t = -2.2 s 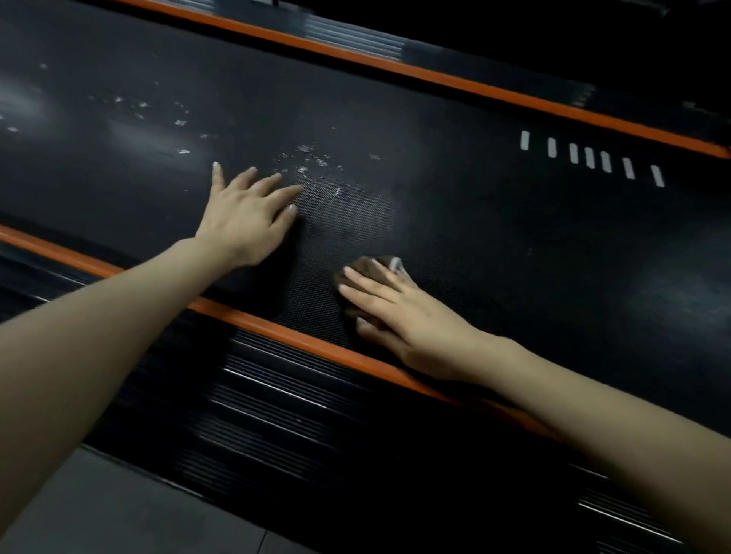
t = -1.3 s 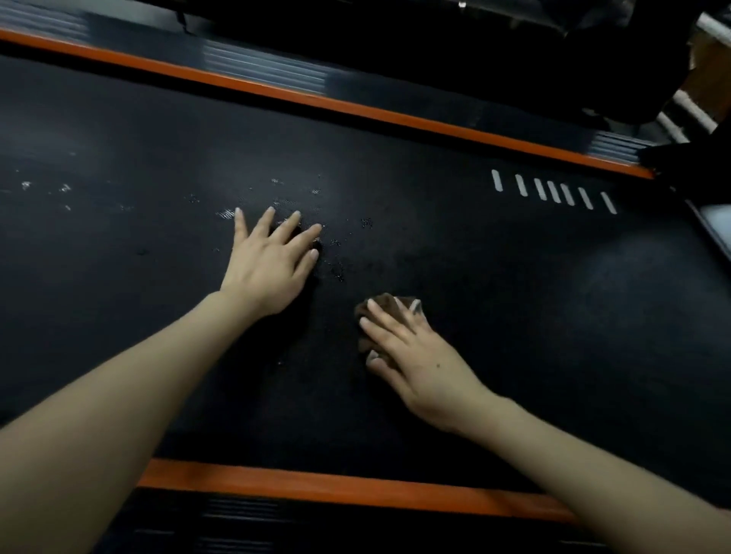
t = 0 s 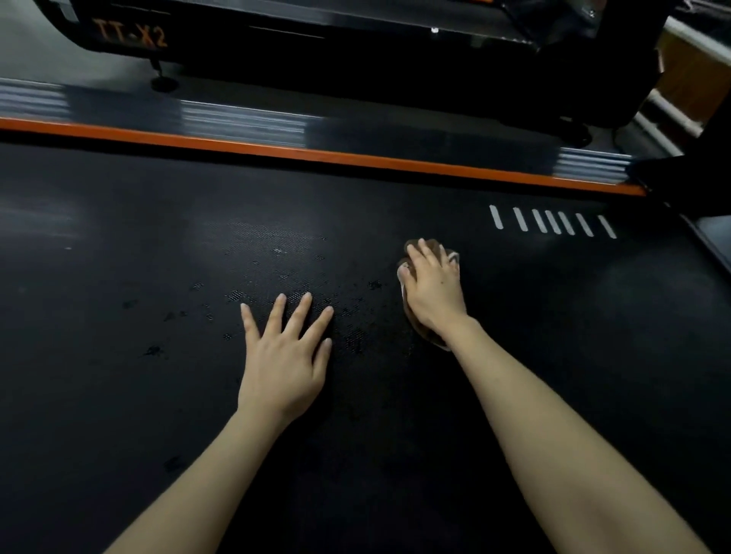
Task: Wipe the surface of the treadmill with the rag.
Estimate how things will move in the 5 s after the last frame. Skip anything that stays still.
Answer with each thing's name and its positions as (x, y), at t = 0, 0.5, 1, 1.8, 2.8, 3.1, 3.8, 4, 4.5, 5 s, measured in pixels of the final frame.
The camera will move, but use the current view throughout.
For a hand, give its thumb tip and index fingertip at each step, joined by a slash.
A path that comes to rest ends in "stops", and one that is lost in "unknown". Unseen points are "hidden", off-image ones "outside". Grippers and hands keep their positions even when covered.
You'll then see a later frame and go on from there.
brown rag with white trim: (427, 288) (423, 272) (414, 251) (363, 251) (382, 205) (417, 205) (380, 245) (360, 300) (376, 344) (380, 353)
left hand: (329, 339)/(325, 314) (305, 286)/(298, 268) (301, 287)/(298, 269) (305, 287)/(302, 267) (303, 288)/(300, 269) (304, 288)/(299, 269) (301, 287)/(298, 266) (302, 286)/(298, 261) (210, 375)/(207, 336) (211, 399)/(212, 356)
right hand: (405, 263)/(412, 243) (400, 246)/(407, 227) (391, 228)/(399, 211) (345, 254)/(342, 217) (361, 185)/(372, 183) (400, 182)/(412, 181) (362, 247)/(366, 221) (332, 316)/(335, 281) (344, 361)/(355, 317) (359, 346)/(366, 316)

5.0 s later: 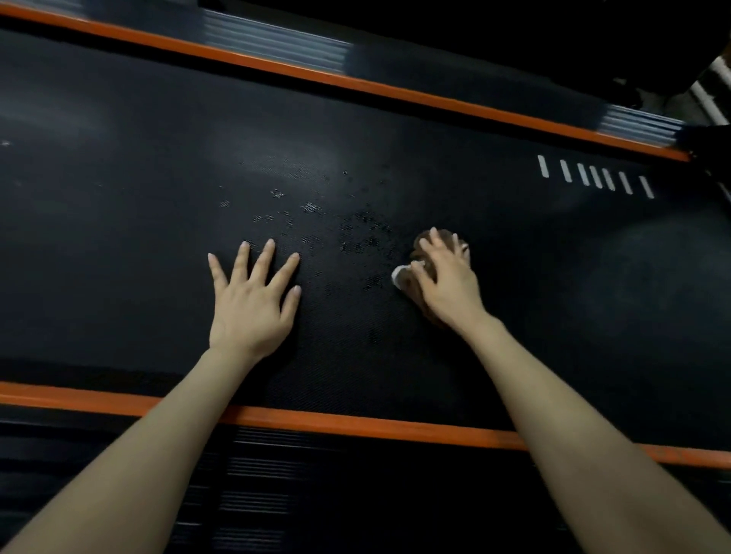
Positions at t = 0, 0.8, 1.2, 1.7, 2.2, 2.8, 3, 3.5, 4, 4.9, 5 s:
brown rag with white trim: (432, 271) (375, 314) (402, 270) (423, 246) (404, 237) (407, 206) (339, 242) (341, 215) (343, 185) (395, 152) (369, 148)
left hand: (299, 285)/(292, 256) (298, 285)/(293, 255) (297, 286)/(293, 254) (298, 283)/(294, 253) (297, 285)/(292, 259) (299, 209)/(296, 184) (299, 209)/(297, 186) (300, 208)/(297, 187) (301, 210)/(298, 192) (300, 165)/(297, 143) (301, 166)/(299, 143)
right hand: (415, 261)/(422, 239) (375, 333)/(355, 306) (367, 287)/(382, 235) (390, 249)/(410, 213) (384, 229)/(384, 211) (383, 192)/(389, 181) (326, 266)/(322, 249) (329, 226)/(326, 215) (329, 193)/(325, 179) (376, 127)/(380, 122) (347, 134)/(349, 126)

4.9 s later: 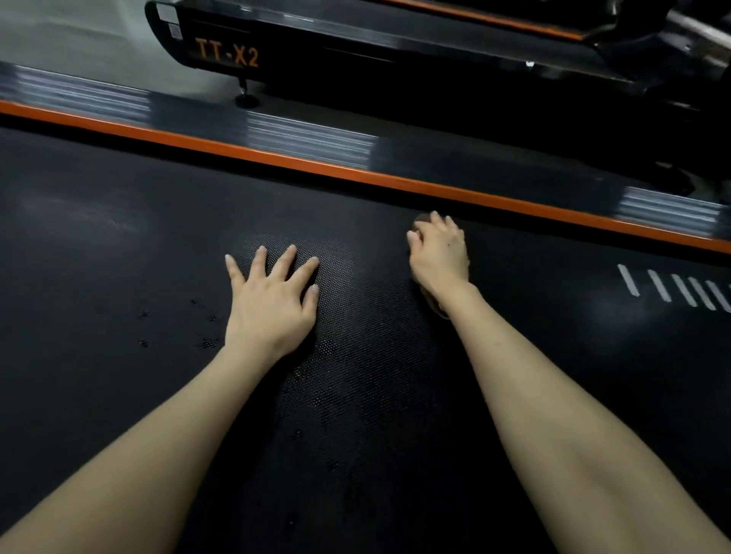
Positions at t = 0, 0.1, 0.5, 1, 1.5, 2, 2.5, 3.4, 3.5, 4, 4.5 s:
brown rag with white trim: (434, 258) (403, 255) (448, 247) (387, 254) (439, 310) (373, 541) (348, 542) outside outside (338, 385) (322, 377)
left hand: (315, 280)/(314, 251) (316, 282)/(316, 251) (315, 282)/(314, 252) (315, 280)/(315, 251) (310, 291)/(310, 260) (258, 497)/(262, 430) (255, 489)/(261, 426) (240, 485)/(247, 429) (201, 465)/(209, 410) (143, 455)/(154, 403) (187, 350)/(199, 307)
right hand: (411, 230)/(415, 223) (376, 239)/(378, 228) (431, 218)/(435, 216) (362, 261)/(364, 247) (418, 316)/(413, 291) outside outside/(312, 541) outside outside (300, 368)/(298, 340) (283, 363)/(291, 334)

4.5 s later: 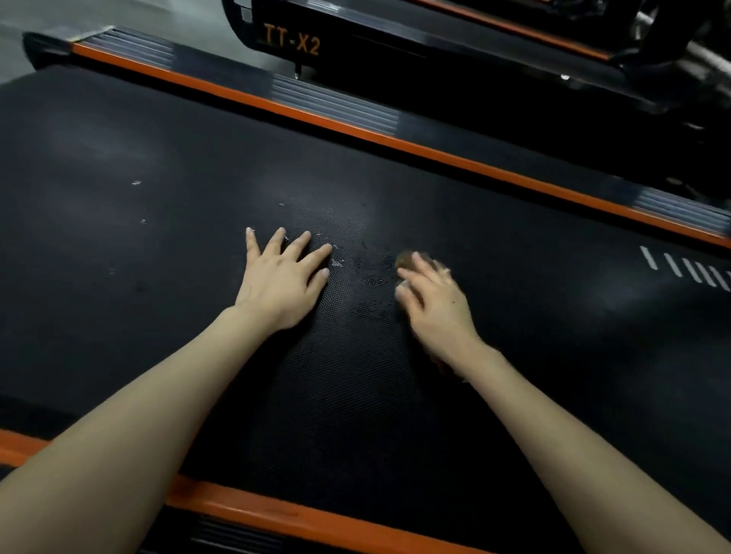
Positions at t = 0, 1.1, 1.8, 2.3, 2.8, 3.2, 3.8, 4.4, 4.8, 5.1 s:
brown rag with white trim: (424, 297) (421, 271) (372, 250) (442, 250) (390, 211) (433, 204) (461, 206) (408, 202) (387, 264) (412, 275)
left hand: (328, 265)/(329, 238) (326, 244)/(328, 217) (322, 239)/(327, 214) (329, 200)/(331, 182) (330, 210)/(335, 193) (330, 210)/(334, 195) (331, 209)/(336, 194) (329, 208)/(334, 192) (328, 211)/(333, 191) (311, 224)/(317, 203)
right hand: (398, 283)/(397, 266) (397, 261)/(404, 250) (354, 258)/(356, 244) (429, 224)/(432, 216) (372, 196)/(376, 194) (420, 177)/(424, 184) (452, 179)/(455, 188) (394, 183)/(396, 175) (371, 280)/(370, 270) (399, 267)/(395, 251)

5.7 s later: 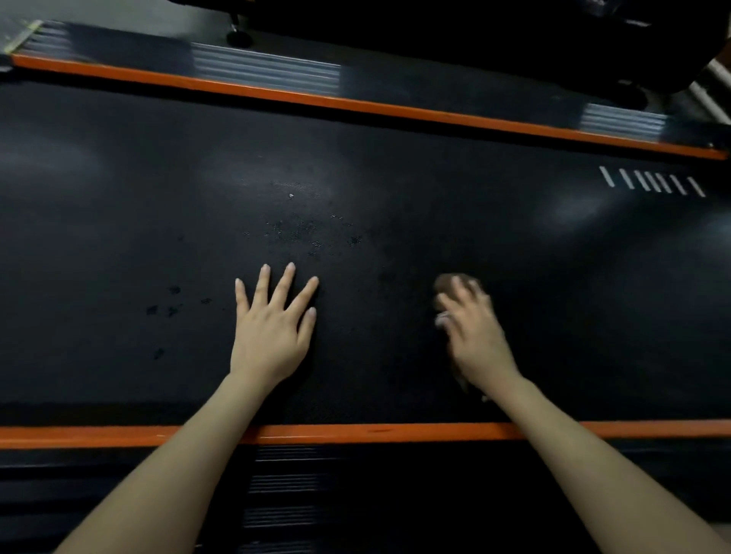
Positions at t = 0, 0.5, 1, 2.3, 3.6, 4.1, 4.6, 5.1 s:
brown rag with white trim: (460, 323) (433, 331) (353, 332) (341, 281) (392, 193) (357, 185) (362, 156) (346, 153)
left hand: (314, 307)/(312, 280) (313, 305)/(313, 273) (310, 304)/(310, 274) (272, 257)/(266, 234) (280, 205)/(277, 182) stops
right hand: (442, 315)/(438, 299) (419, 344)/(414, 317) (337, 357)/(329, 330) (337, 299)/(329, 287) (377, 168)/(378, 165) (342, 168)/(338, 160) (344, 133)/(346, 139) (330, 136)/(328, 128)

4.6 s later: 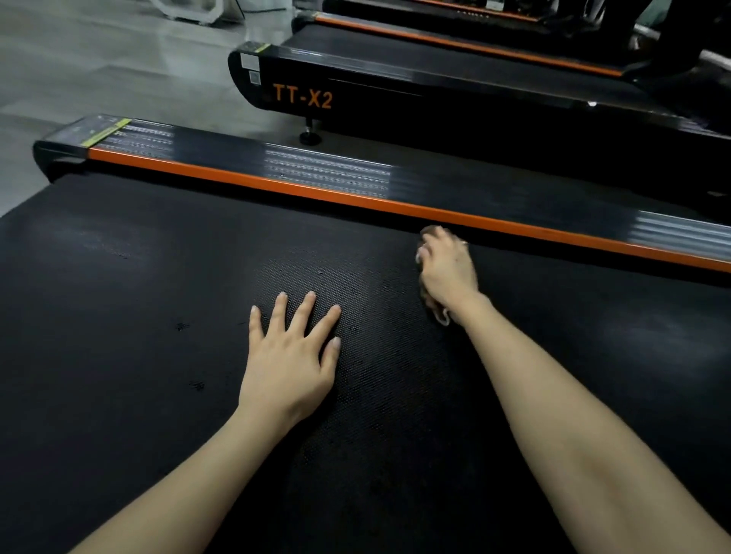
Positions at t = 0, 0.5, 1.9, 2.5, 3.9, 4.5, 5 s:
brown rag with white trim: (439, 272) (418, 266) (448, 540) (369, 549) outside (445, 458) (374, 429)
left hand: (338, 336)/(337, 301) (336, 338)/(335, 303) (283, 441)/(283, 389) (282, 453)/(281, 398) (164, 451)/(199, 396) (199, 383)/(224, 338) (197, 384)/(225, 338)
right hand: (420, 246)/(419, 249) (402, 247)/(400, 237) outside/(419, 549) outside (417, 513)/(427, 471) (424, 405)/(442, 381) (361, 396)/(367, 361)

